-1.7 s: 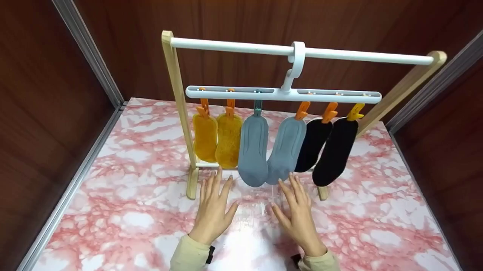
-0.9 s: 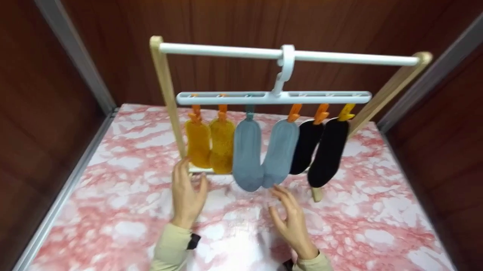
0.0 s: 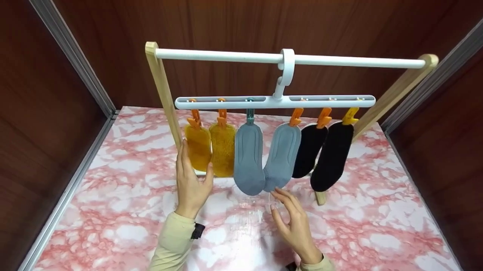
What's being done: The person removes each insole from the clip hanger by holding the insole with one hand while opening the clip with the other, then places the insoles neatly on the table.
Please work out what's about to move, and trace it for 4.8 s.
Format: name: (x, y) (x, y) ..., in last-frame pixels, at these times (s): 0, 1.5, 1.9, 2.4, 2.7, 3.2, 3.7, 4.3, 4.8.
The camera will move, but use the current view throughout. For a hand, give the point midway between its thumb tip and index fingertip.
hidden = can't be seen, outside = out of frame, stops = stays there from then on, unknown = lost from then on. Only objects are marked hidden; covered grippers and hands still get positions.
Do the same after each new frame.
yellow insole: (198, 148) (199, 157) (199, 160) (198, 161) (198, 161) (198, 161) (197, 161) (196, 164) (196, 165)
right hand: (276, 197) (271, 198) (267, 196) (260, 192) (258, 187) (255, 181) (253, 174) (244, 168) (240, 164)

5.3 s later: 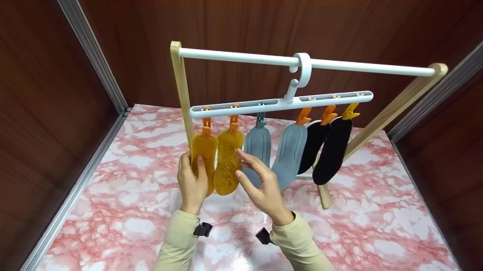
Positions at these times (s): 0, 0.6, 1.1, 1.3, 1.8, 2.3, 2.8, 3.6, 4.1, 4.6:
left hand: (203, 152) (202, 153) (202, 152) (201, 152) (202, 152) (201, 152) (202, 154) (202, 155) (201, 158) (201, 162)
right hand: (241, 159) (231, 148) (223, 142) (221, 140) (217, 136) (214, 130) (212, 126) (209, 126) stops

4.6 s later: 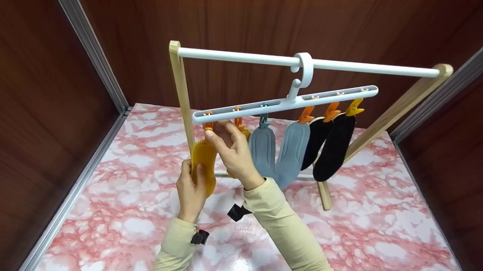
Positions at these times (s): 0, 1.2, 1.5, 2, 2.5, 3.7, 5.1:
yellow insole: (205, 168) (208, 186) (209, 190) (213, 200) (213, 206) (216, 220) (216, 224)
orange clip: (208, 127) (206, 126) (206, 125) (204, 124) (204, 124) (203, 124) (204, 118)
left hand: (203, 161) (205, 174) (206, 176) (209, 181) (211, 189) (213, 197) (217, 199)

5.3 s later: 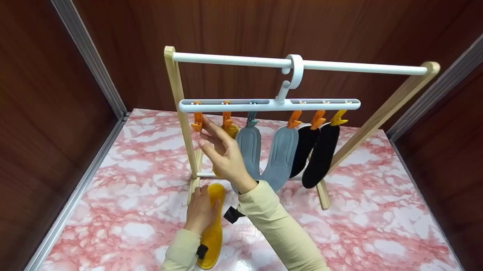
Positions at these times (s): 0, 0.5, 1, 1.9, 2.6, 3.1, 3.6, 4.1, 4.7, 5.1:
yellow insole: (232, 132) (232, 132) (232, 132) (232, 132) (222, 152) (224, 152) (222, 155) (222, 156) (223, 160) (222, 160)
left hand: (217, 191) (219, 178) (220, 167) (224, 160) (226, 157) (227, 158) (224, 161) (228, 158) stops
right hand: (206, 130) (208, 129) (209, 130) (223, 129) (236, 126) (240, 125) (236, 121) (234, 118) (234, 115) (232, 114)

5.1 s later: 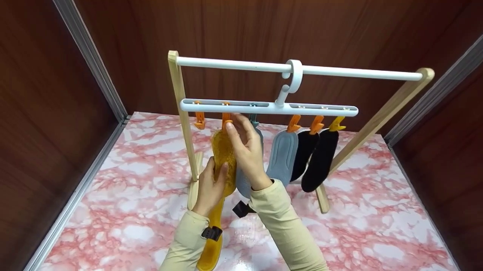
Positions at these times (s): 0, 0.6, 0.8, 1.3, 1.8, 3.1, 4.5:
yellow insole: (224, 163) (227, 167) (227, 169) (227, 170) (226, 172) (221, 182) (217, 195)
left hand: (229, 161) (228, 164) (227, 165) (227, 166) (225, 168) (220, 174) (219, 181)

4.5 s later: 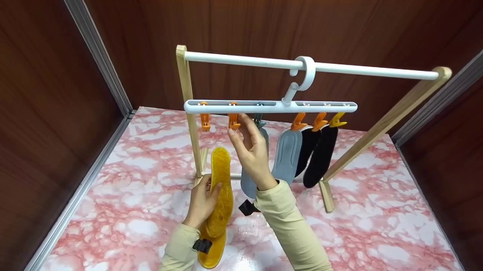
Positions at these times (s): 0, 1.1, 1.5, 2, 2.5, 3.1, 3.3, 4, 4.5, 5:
yellow insole: (221, 192) (219, 208) (218, 213) (219, 218) stops
left hand: (223, 178) (220, 188) (220, 192) (222, 194) (220, 197) (220, 198) (220, 198) (217, 198) (219, 188) (233, 181)
right hand: (237, 120) (240, 124) (242, 125) (244, 128) (246, 133) (252, 136) (256, 136) (266, 134) (271, 133) (275, 132)

